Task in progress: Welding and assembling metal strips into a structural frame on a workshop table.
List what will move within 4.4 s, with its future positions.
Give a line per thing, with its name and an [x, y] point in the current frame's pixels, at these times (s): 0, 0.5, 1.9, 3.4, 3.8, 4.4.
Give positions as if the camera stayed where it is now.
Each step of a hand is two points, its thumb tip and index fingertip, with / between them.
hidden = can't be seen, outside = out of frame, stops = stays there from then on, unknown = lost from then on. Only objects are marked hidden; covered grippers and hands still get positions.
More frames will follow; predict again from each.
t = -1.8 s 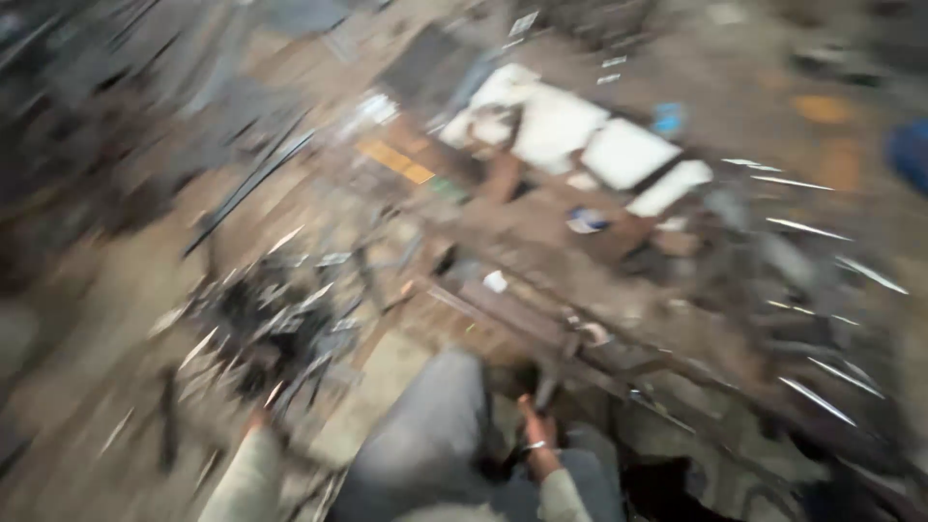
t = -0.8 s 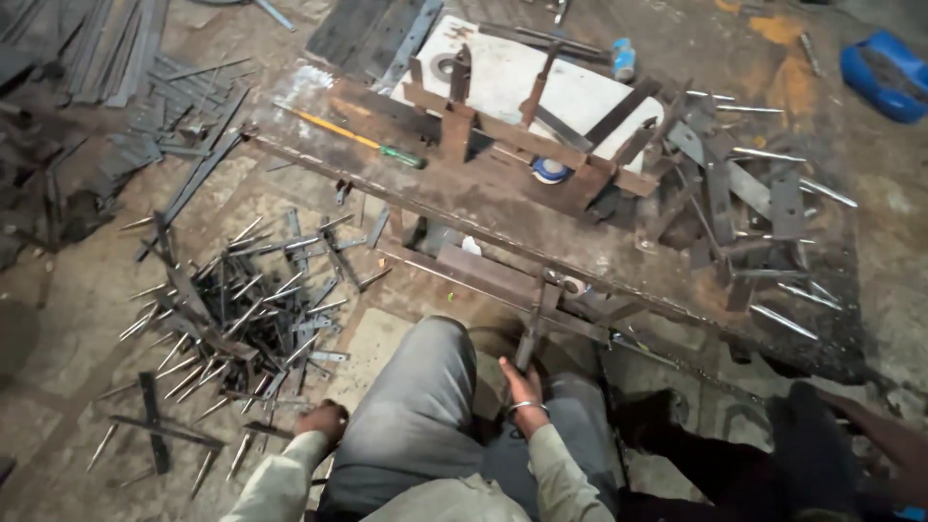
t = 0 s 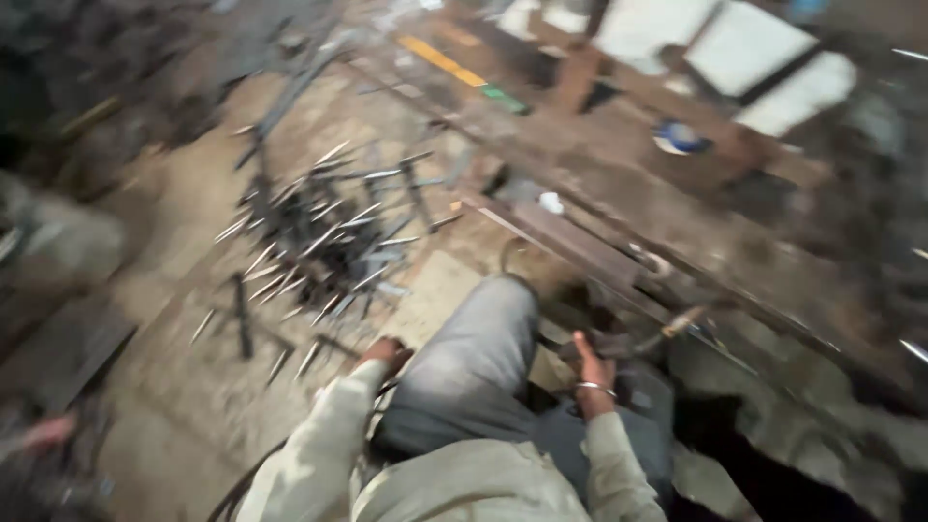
welding torch with cable: [626, 345] [598, 319] [671, 357] [636, 330] [634, 324] [627, 319]
right hand: [578, 333]/[587, 330] [568, 343]/[588, 332] [638, 352]/[638, 354] [618, 322]/[625, 329] [617, 318]/[633, 328] [610, 311]/[616, 322]

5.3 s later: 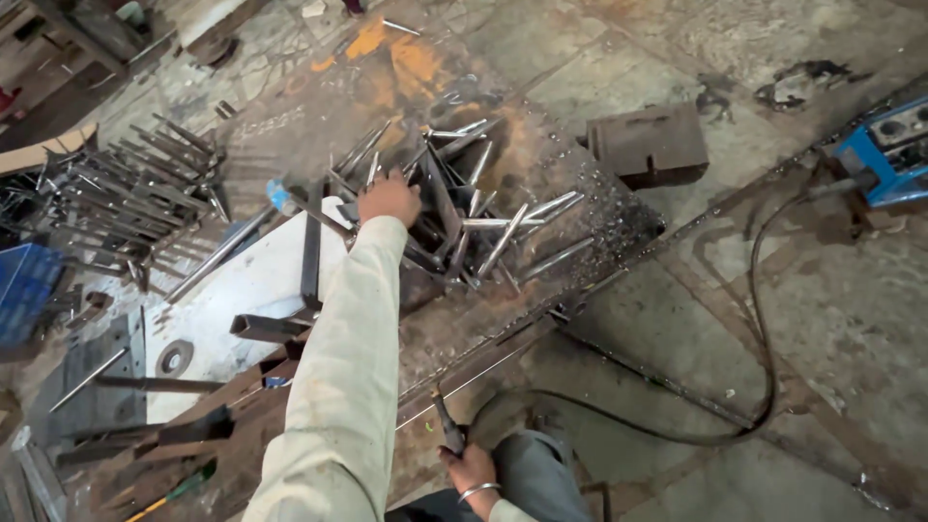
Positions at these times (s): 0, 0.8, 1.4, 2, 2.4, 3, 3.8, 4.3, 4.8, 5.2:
welding torch with cable: [451, 429] [463, 416] [482, 411] [482, 401] [488, 396] [493, 394] [488, 390] [494, 389] stops
flat metal strip with two pins: [416, 171] [260, 202] [109, 207] [326, 457] [338, 406] [343, 400] [339, 414] [326, 483] [339, 468] [314, 415]
left hand: [418, 188]/[395, 174] [171, 139]/[178, 171] outside/[28, 233] [172, 494]/[186, 505] [247, 430]/[248, 434] [275, 442]/[250, 452] [399, 378]/[403, 388] [369, 489]/[385, 520] [301, 516]/outside [207, 456]/[221, 463]
right hand: [438, 449]/[455, 451] [448, 435]/[469, 449] [466, 429]/[478, 415] [463, 430]/[482, 407] [473, 427]/[488, 399] [476, 420]/[488, 401] [477, 418]/[488, 410] [485, 417]/[497, 412] stops

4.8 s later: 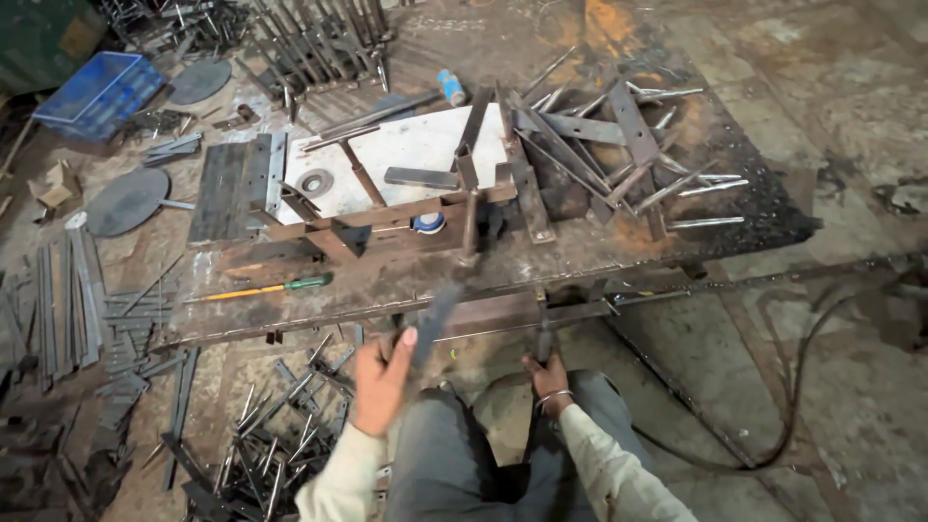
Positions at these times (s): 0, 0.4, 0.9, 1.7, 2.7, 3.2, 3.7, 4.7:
welding torch with cable: [544, 338] [550, 335] [552, 339] [546, 336] [543, 336] [551, 332] [552, 338] [458, 356]
flat metal strip with two pins: [435, 316] [401, 274] [416, 267] [433, 264] [428, 267] [438, 259] [451, 274] [451, 274]
left hand: [406, 333]/[406, 353] [313, 259]/[312, 273] [342, 263]/[323, 267] [368, 275]/[358, 275] [360, 285]/[352, 278] [377, 294]/[356, 280] [382, 368]/[362, 348] [394, 400]/[399, 396]
right hand: [525, 356]/[531, 353] [529, 353]/[538, 350] [532, 356]/[536, 351] [527, 353]/[533, 347] [524, 352]/[532, 347] [530, 349]/[538, 341] [535, 357]/[546, 360] [466, 381]/[467, 389]

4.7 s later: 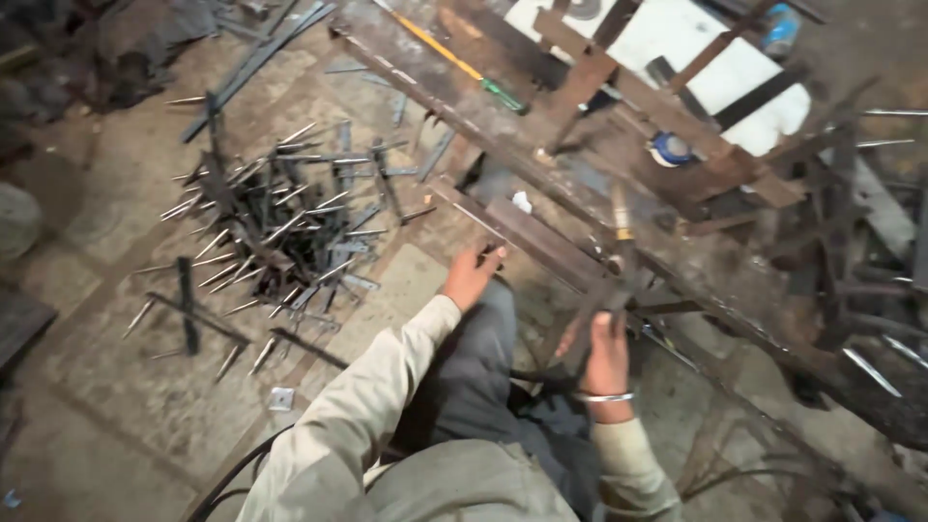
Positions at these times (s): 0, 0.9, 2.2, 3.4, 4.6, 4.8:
welding torch with cable: [615, 287] [547, 258] [551, 244] stops
left hand: [501, 254]/[496, 249] [539, 289]/[536, 280] [540, 281]/[540, 257] stops
right hand: [609, 316]/[586, 314] [553, 280]/[537, 292] [551, 265]/[545, 278] [555, 267]/[558, 276] [557, 267]/[547, 280] [557, 267]/[547, 280]

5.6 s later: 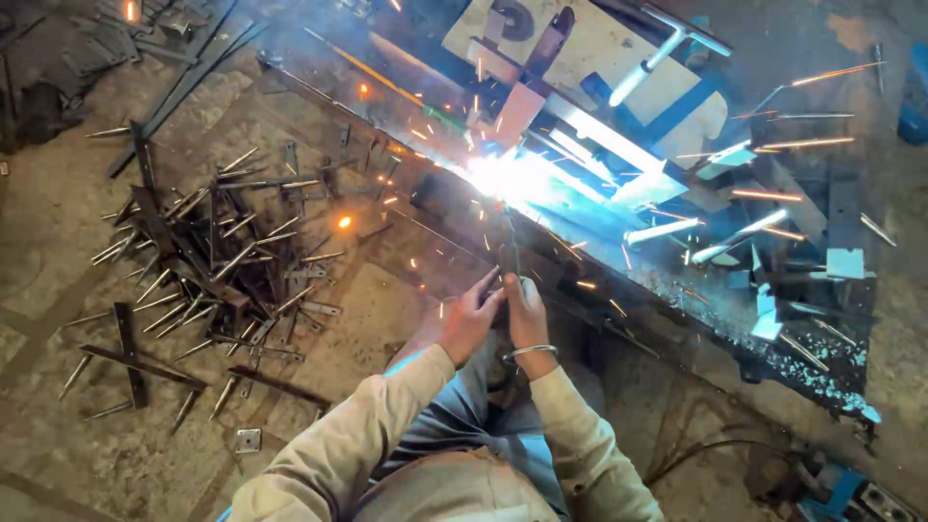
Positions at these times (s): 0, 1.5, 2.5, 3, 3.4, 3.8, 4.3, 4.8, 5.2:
welding torch with cable: [509, 255] [512, 258] [521, 266] [597, 326] [614, 344] [616, 346] [599, 317] [595, 303] [597, 298]
flat metal strip with two pins: [560, 206] [560, 206] [560, 206] [560, 206] [566, 209] [557, 228] [560, 233] stops
left hand: [502, 292]/[498, 269] [502, 295]/[498, 270] [511, 300]/[506, 273] [520, 277]/[511, 261] [525, 145]/[503, 134] [503, 197]/[482, 202] [520, 209]/[492, 227] [527, 212]/[502, 231] [527, 215]/[504, 238]
right hand: [512, 276]/[504, 293] [515, 280]/[506, 295] [524, 284]/[513, 286] [591, 353]/[562, 362] [606, 368]/[584, 361] [608, 365]/[585, 362] [595, 339]/[574, 336] [591, 324]/[576, 319] [591, 322]/[581, 318]

